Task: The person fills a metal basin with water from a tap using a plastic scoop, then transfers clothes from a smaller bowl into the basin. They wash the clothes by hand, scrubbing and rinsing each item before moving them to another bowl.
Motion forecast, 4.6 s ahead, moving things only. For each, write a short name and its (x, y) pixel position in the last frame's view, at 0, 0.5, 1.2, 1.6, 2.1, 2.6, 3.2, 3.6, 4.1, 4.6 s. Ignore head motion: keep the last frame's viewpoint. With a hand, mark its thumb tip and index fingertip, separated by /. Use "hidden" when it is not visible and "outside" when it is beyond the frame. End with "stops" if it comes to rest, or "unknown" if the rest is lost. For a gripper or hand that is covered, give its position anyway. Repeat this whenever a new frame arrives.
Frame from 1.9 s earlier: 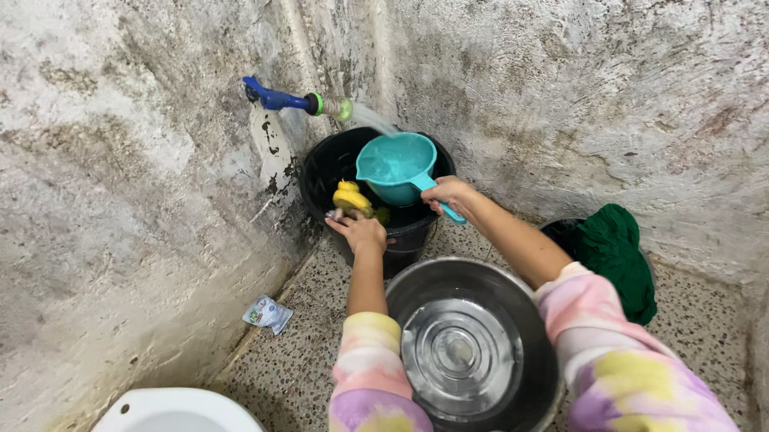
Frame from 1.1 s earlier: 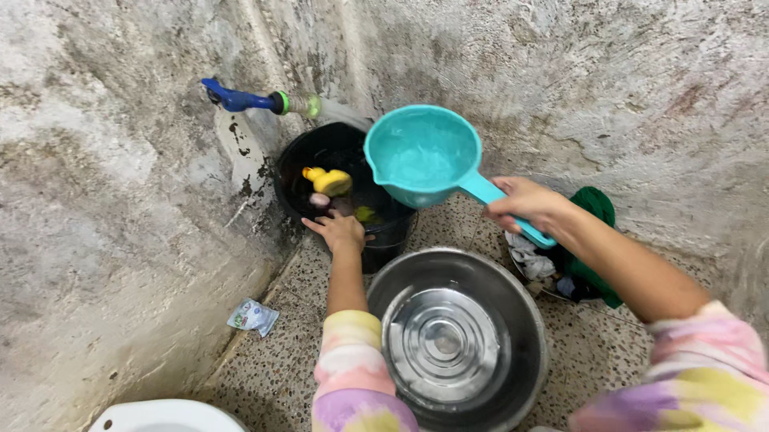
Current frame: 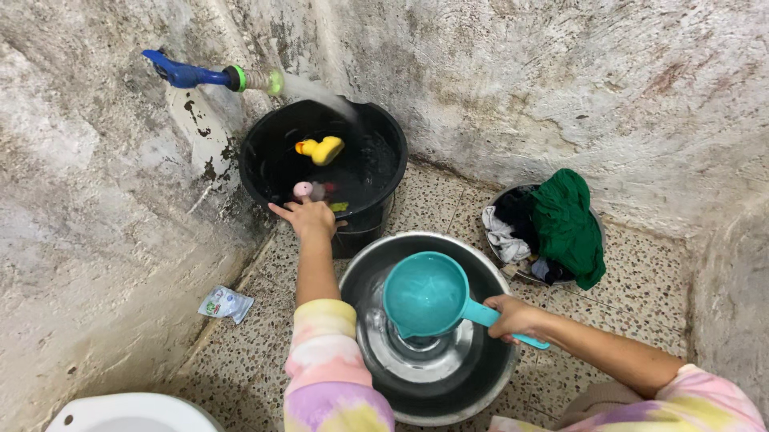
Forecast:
teal plastic scoop: (428, 294) (433, 295) (449, 218) (458, 125) (460, 114) (415, 85) (347, 127) (333, 129) (323, 145) (321, 155)
left hand: (343, 225)/(317, 210) (342, 225)/(316, 211) (347, 229)/(324, 191) (315, 230)/(295, 217) (343, 225)/(325, 218) (339, 229)/(331, 214) (358, 228)/(328, 208) (355, 225)/(328, 207) (351, 231)/(334, 212) (343, 229)/(332, 214)
right hand: (492, 336)/(484, 324) (486, 323)/(477, 309) (503, 278)/(503, 254) (401, 197)/(409, 179) (394, 174)/(401, 160) (401, 163)/(408, 155) (373, 156)/(376, 144) (360, 162)/(365, 150) (346, 171)/(349, 161) (343, 181)/(345, 172)

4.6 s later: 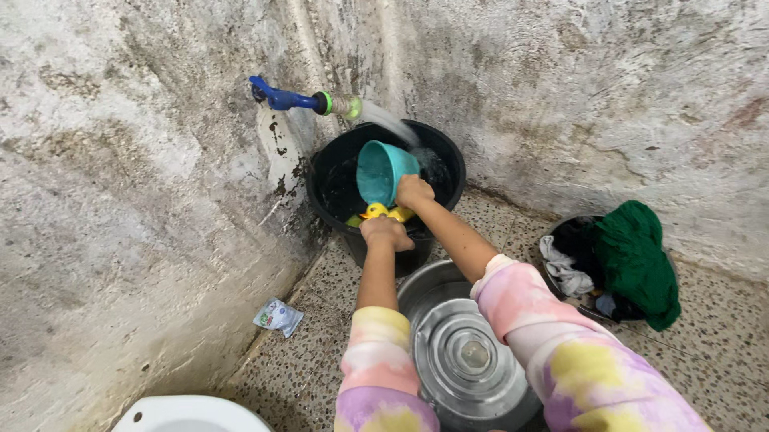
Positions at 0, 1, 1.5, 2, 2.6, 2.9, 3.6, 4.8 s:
teal plastic scoop: (386, 173) (407, 161) (480, 173) (507, 289) (495, 319) (491, 305) (447, 156) (376, 175)
right hand: (405, 199)/(406, 190) (445, 199)/(446, 189) (556, 244)/(556, 227) (581, 351)/(569, 333) (549, 362)/(540, 337) (555, 348)/(541, 332) (491, 209)/(498, 184) (398, 200)/(400, 190)

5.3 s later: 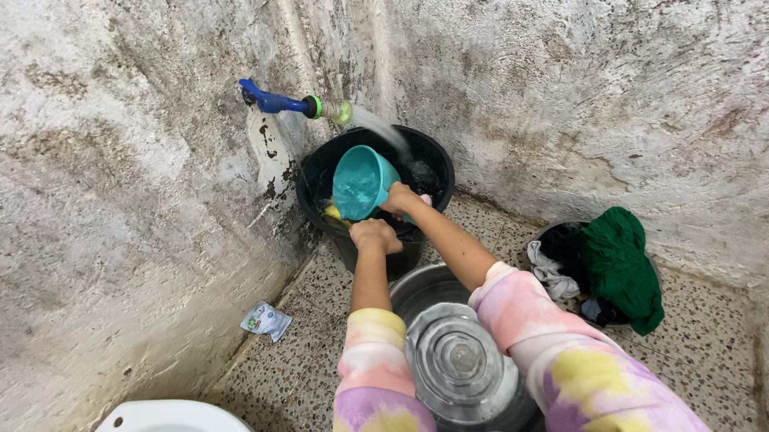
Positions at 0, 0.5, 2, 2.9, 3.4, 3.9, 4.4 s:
teal plastic scoop: (364, 181) (367, 182) (460, 141) (500, 317) (502, 304) (474, 174) (410, 166)
right hand: (382, 205)/(392, 205) (382, 206)/(389, 207) (508, 198)/(503, 188) (556, 371)/(547, 346) (566, 359)/(554, 343) (516, 242)/(513, 209) (438, 197)/(439, 186)

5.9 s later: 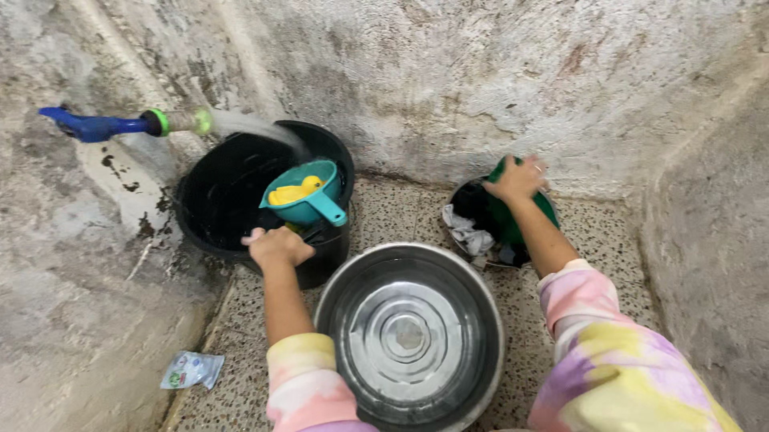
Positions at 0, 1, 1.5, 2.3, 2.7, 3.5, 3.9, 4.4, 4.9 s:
small green garment: (511, 190) (402, 278) (415, 295) stops
green garment: (537, 216) (537, 216) (509, 207) (448, 194) (382, 287) (361, 299) stops
green garment: hidden hidden hidden (523, 201) (523, 201) (494, 195) (456, 179) (424, 260) (424, 260)
right hand: (484, 184)/(508, 154) (396, 284)/(389, 271) (501, 235)/(517, 191) (458, 190)/(463, 177) (380, 273)/(372, 264) (502, 191)/(518, 183) (476, 176)/(474, 157) (421, 230)/(424, 212) (474, 219)/(477, 207)

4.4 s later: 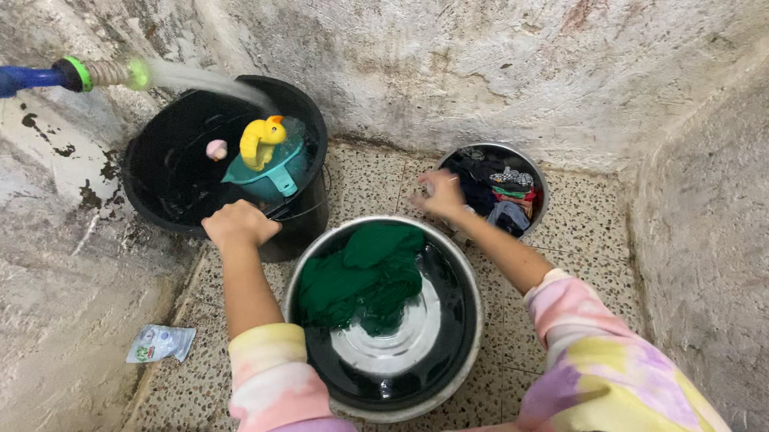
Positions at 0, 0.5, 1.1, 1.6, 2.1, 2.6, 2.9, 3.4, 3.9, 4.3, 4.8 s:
dark navy garment: (475, 188) (462, 180) (369, 231) (359, 253) (359, 253) (359, 253) (359, 253) (359, 253) (359, 253) (359, 253) hidden
light gray garment: (453, 210) (453, 210) (453, 210) (454, 194) (457, 158) (342, 228) (337, 287) stops
red, black and patterned clothes bunch: (513, 187) (513, 187) (513, 187) (513, 187) (513, 187) (513, 187) (513, 187) (506, 183) (491, 146) (389, 177) (365, 246)
right hand: (410, 202)/(414, 184) (468, 191)/(472, 179) (379, 217)/(373, 206) (454, 216)/(446, 197) (468, 125)/(473, 120) (358, 186)/(355, 169) (364, 231)/(355, 219) (490, 198)/(513, 171) (502, 149)/(513, 139) (417, 172)/(413, 152) (483, 214)/(503, 193)

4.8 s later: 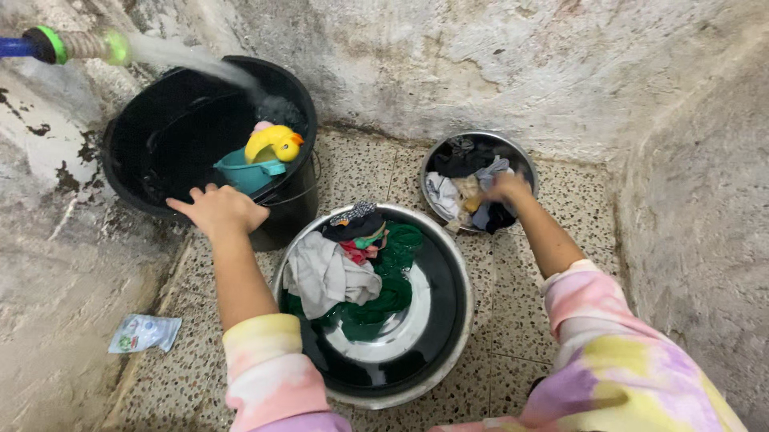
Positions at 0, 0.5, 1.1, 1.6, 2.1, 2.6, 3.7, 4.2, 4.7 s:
blue-gray and black garment: (493, 210) (479, 192) (408, 238) (408, 238) (408, 238) (408, 238) (408, 238) hidden hidden
white, beige and mustard clothes bunch: (454, 197) (454, 197) (462, 201) (463, 198) (489, 171) (449, 146) (382, 244) stops
left hand: (256, 214)/(228, 198) (257, 215)/(229, 199) (248, 217)/(221, 203) (245, 216)/(222, 203) (248, 213)/(225, 202) (241, 201)/(229, 200) (247, 212)/(228, 203) stops
right hand: (474, 203)/(494, 182) (463, 186)/(465, 167) (457, 187)/(463, 181) (470, 199)/(461, 184) (508, 137)/(504, 126) (472, 91)/(474, 83) (447, 208)/(438, 187) (406, 194)/(401, 181) (387, 194)/(382, 185)

